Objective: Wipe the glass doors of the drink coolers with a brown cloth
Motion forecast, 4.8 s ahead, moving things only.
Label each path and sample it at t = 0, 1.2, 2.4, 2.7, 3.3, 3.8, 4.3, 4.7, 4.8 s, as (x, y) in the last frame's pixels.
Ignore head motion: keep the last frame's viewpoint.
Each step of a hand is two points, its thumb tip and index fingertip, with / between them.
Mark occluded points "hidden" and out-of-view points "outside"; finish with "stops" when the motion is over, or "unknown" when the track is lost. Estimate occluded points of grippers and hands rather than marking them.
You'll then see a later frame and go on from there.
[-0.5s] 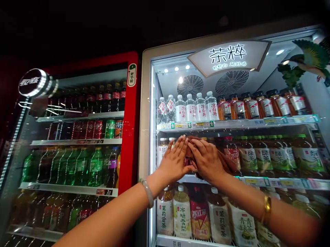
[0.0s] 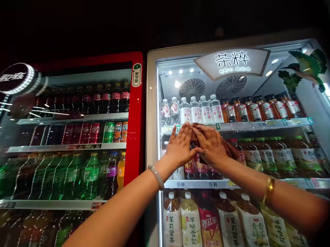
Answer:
brown cloth: (219, 144) (211, 113) (274, 113) (274, 103) (288, 111) (309, 109) (300, 115) (308, 113) (313, 111)
left hand: (202, 145)/(192, 124) (180, 118)/(176, 106) (235, 112)/(232, 98) (232, 112)/(232, 98) (245, 110)/(246, 96) (276, 109)/(276, 97) (273, 109)/(275, 97) (279, 107)/(269, 95) (286, 107)/(276, 94)
right hand: (193, 140)/(193, 126) (192, 113)/(186, 112) (251, 108)/(250, 104) (252, 105)/(249, 101) (265, 110)/(263, 104) (288, 109)/(288, 102) (281, 112)/(280, 105) (290, 106)/(288, 100) (295, 107)/(288, 102)

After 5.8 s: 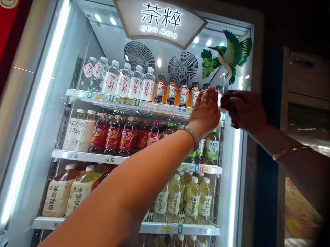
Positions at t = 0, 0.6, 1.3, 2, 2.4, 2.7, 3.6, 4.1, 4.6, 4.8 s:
brown cloth: (235, 105) (251, 105) (228, 128) (249, 146) (242, 137) (231, 137) (238, 145) (227, 166) (194, 170) (191, 148)
left hand: (216, 109)/(217, 93) (217, 112)/(218, 94) (215, 111)/(219, 95) (214, 131)/(217, 114) (214, 140)/(217, 123) (211, 143)/(215, 126) (207, 161)/(211, 142) (201, 160)/(207, 143) (174, 158)/(180, 139) (156, 154)/(163, 137)
right hand: (221, 114)/(219, 108) (240, 110)/(241, 97) (222, 134)/(223, 123) (236, 149)/(244, 139) (229, 140)/(234, 131) (223, 149)/(225, 139) (225, 152)/(228, 142) (215, 164)/(219, 156) (186, 167)/(187, 157) (179, 151)/(179, 142)

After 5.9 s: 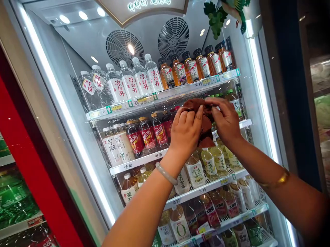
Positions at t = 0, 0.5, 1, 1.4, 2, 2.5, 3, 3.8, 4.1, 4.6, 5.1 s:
brown cloth: (202, 119) (182, 127) (179, 123) (179, 128) (167, 152) (163, 160) (148, 164) (128, 149) (108, 150) (80, 162) (84, 164)
left hand: (201, 126)/(201, 108) (194, 141)/(189, 125) (182, 130)/(181, 122) (183, 132)/(180, 126) (170, 150)/(169, 145) (163, 158)/(163, 153) (151, 163)/(152, 157) (130, 156)/(130, 148) (116, 155)/(114, 148) (87, 168)/(83, 159) (90, 170)/(83, 163)
right hand: (211, 109)/(203, 103) (188, 119)/(182, 105) (189, 118)/(181, 107) (185, 124)/(179, 108) (168, 124)/(160, 109) (160, 132)/(152, 118) (156, 138)/(152, 121) (150, 149)/(136, 137) (137, 148)/(125, 135) (123, 161)/(108, 147) (112, 169)/(104, 150)

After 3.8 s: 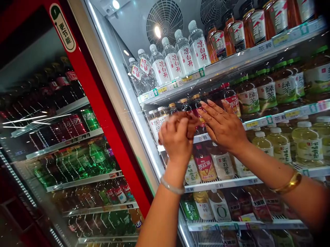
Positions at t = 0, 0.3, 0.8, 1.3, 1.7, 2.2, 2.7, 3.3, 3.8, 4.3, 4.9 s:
brown cloth: (185, 123) (167, 125) (145, 133) (147, 135) (162, 176) (174, 202) (180, 196) (187, 172) (206, 179) (210, 164) (227, 156)
left hand: (186, 130)/(187, 122) (173, 129)/(172, 122) (149, 139)/(147, 131) (151, 141)/(147, 134) (165, 179)/(165, 175) (174, 198)/(174, 195) (185, 194)/(183, 190) (193, 173)/(190, 167) (210, 176)/(208, 174) (209, 164)/(210, 161) (232, 161)/(234, 157)
right hand: (207, 125)/(199, 110) (193, 123)/(184, 109) (178, 136)/(170, 120) (169, 142)/(166, 123) (173, 169)/(165, 157) (177, 175)/(169, 164) (182, 183)/(176, 173) (202, 168)/(195, 158) (215, 163)/(209, 153) (226, 165)/(218, 154) (251, 158)/(246, 145)

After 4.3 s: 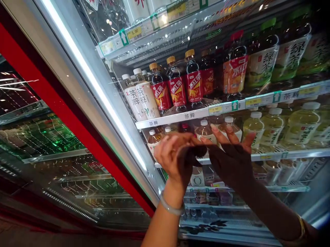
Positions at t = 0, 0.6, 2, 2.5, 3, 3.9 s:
brown cloth: (189, 150) (210, 141) (294, 130) (311, 126) outside outside
left hand: (187, 149)/(189, 147) (216, 147)/(219, 144) (293, 133)/(300, 129) (310, 129)/(315, 124) outside outside
right hand: (208, 150)/(201, 139) (238, 144)/(237, 129) (298, 141)/(312, 127) (313, 141)/(319, 131) outside outside

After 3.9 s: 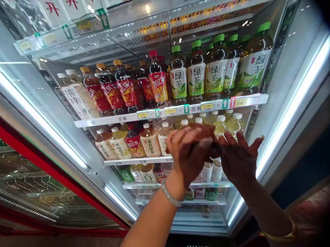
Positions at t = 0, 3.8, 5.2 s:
brown cloth: (200, 140) (231, 152) (175, 152)
left hand: (209, 146)/(212, 147) (209, 157)/(213, 142) (162, 153)/(160, 136)
right hand: (220, 150)/(217, 139) (222, 154)/(230, 152) (172, 159)/(171, 157)

